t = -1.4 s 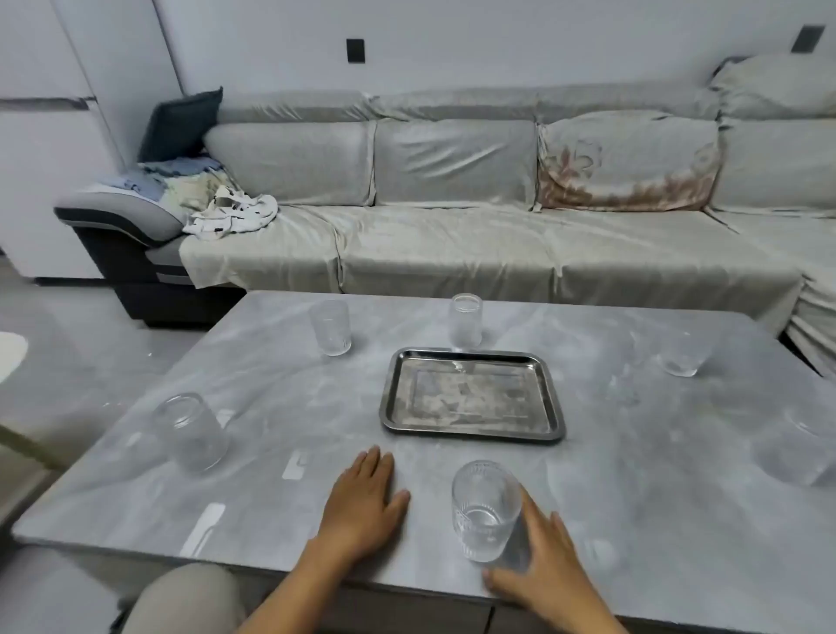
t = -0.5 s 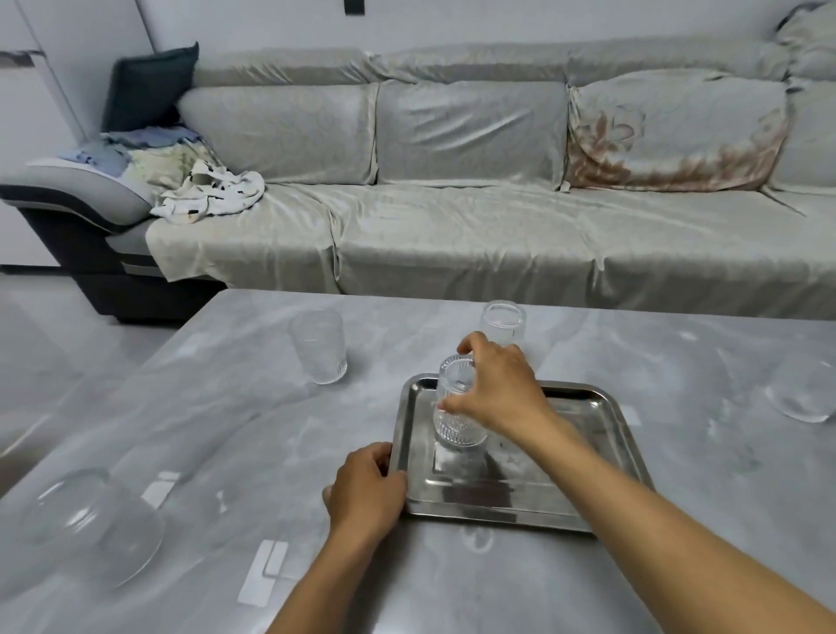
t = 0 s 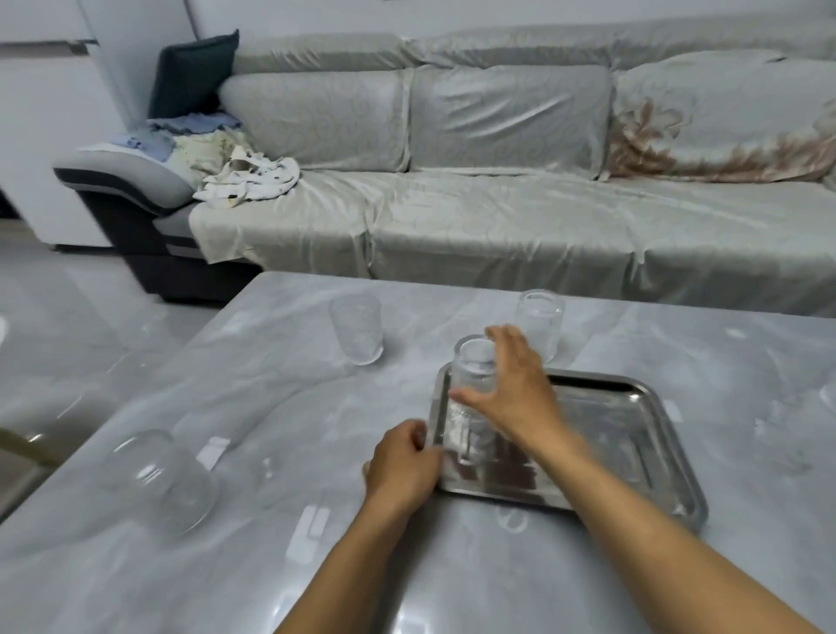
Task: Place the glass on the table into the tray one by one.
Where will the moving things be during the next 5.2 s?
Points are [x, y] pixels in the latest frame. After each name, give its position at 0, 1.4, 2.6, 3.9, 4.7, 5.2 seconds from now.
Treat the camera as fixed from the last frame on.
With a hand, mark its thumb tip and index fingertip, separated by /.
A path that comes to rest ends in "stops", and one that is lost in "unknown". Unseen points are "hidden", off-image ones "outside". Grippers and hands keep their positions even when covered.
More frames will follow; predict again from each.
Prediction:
clear ribbed glass: [162, 482] [557, 393] [537, 386] stops
clear ribbed glass: [358, 329] [358, 329] [360, 330] [611, 386] [605, 390] [605, 390]
left hand: [440, 449]/[439, 435] [437, 460]/[434, 445] [369, 338]/[355, 337] [432, 448]/[436, 450] [486, 348]/[472, 310] [567, 326]/[540, 298]
right hand: [451, 394]/[485, 338] [525, 422]/[570, 378] [511, 494]/[524, 452] [584, 390]/[628, 358] [591, 465]/[628, 405] [592, 488]/[584, 447]

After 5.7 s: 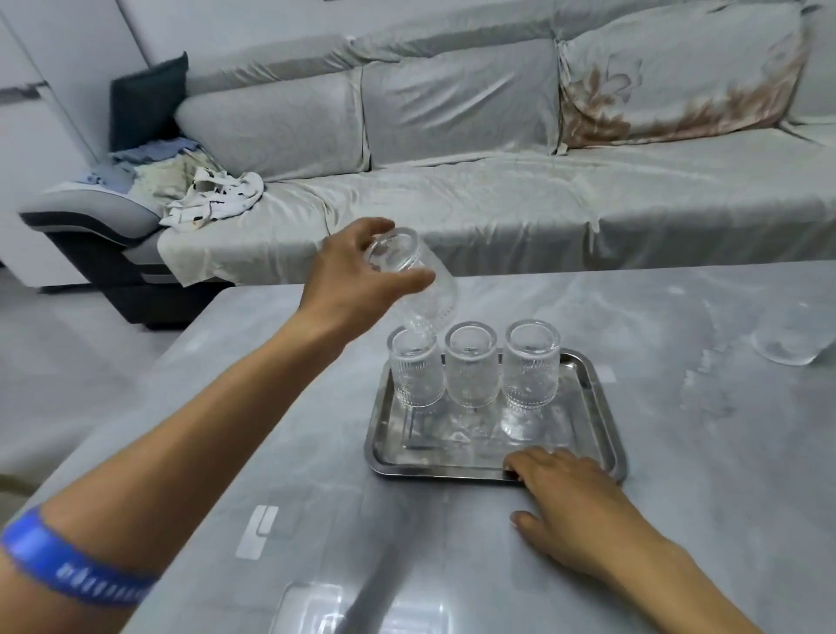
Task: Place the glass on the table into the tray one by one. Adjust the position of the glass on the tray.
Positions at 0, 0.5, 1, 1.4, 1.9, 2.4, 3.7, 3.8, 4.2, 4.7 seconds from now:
clear ribbed glass: [413, 275] [407, 416] stops
clear ribbed glass: hidden hidden hidden outside outside [770, 364] [471, 414] stops
left hand: [436, 291]/[395, 236] [428, 422]/[402, 361] [435, 408]/[404, 344] [647, 444]/[625, 354] [668, 460]/[646, 383] [402, 432]/[401, 400] [403, 455]/[390, 386] [390, 441]/[383, 373] [635, 469]/[654, 408] [694, 489]/[696, 429]
right hand: [511, 508]/[502, 466] [510, 515]/[502, 472] [513, 515]/[502, 465] [740, 454]/[748, 387] outside [651, 392]/[727, 357] [453, 451]/[492, 387] [468, 459]/[496, 386] [723, 381]/[748, 346] [807, 352]/[815, 290]

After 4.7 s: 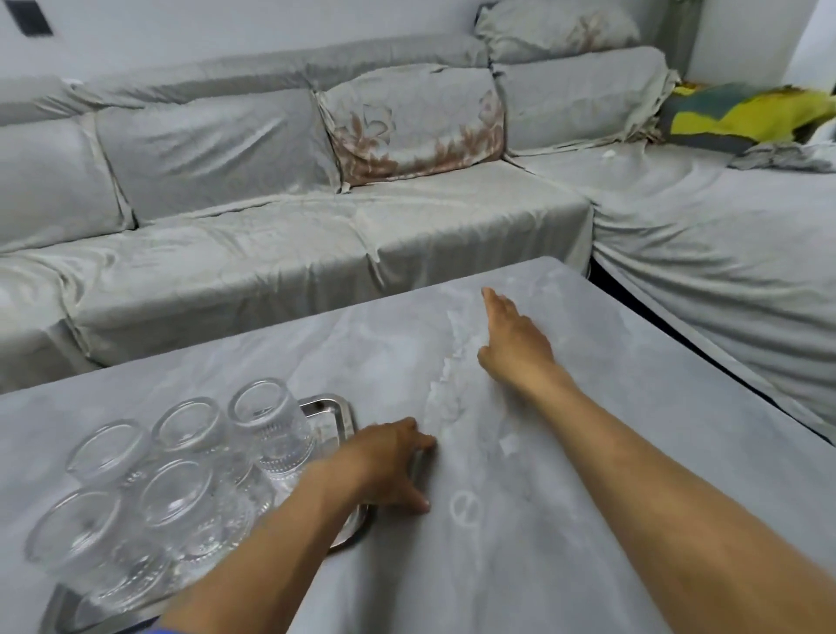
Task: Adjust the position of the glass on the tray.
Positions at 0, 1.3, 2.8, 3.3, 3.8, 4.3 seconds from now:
clear ribbed glass: [98, 546] hidden [112, 543] [116, 539] stops
clear ribbed glass: hidden [244, 472] [297, 475] stops
left hand: [428, 501]/[434, 438] [33, 525]/[30, 473] [64, 608]/[74, 494] [82, 596]/[101, 484] [62, 617]/[64, 608] [60, 622]/[61, 612]
right hand: [494, 346]/[490, 293] [199, 536]/[253, 443] [327, 495]/[287, 414] [321, 496]/[287, 413] [359, 501]/[357, 519] [361, 495]/[360, 513]

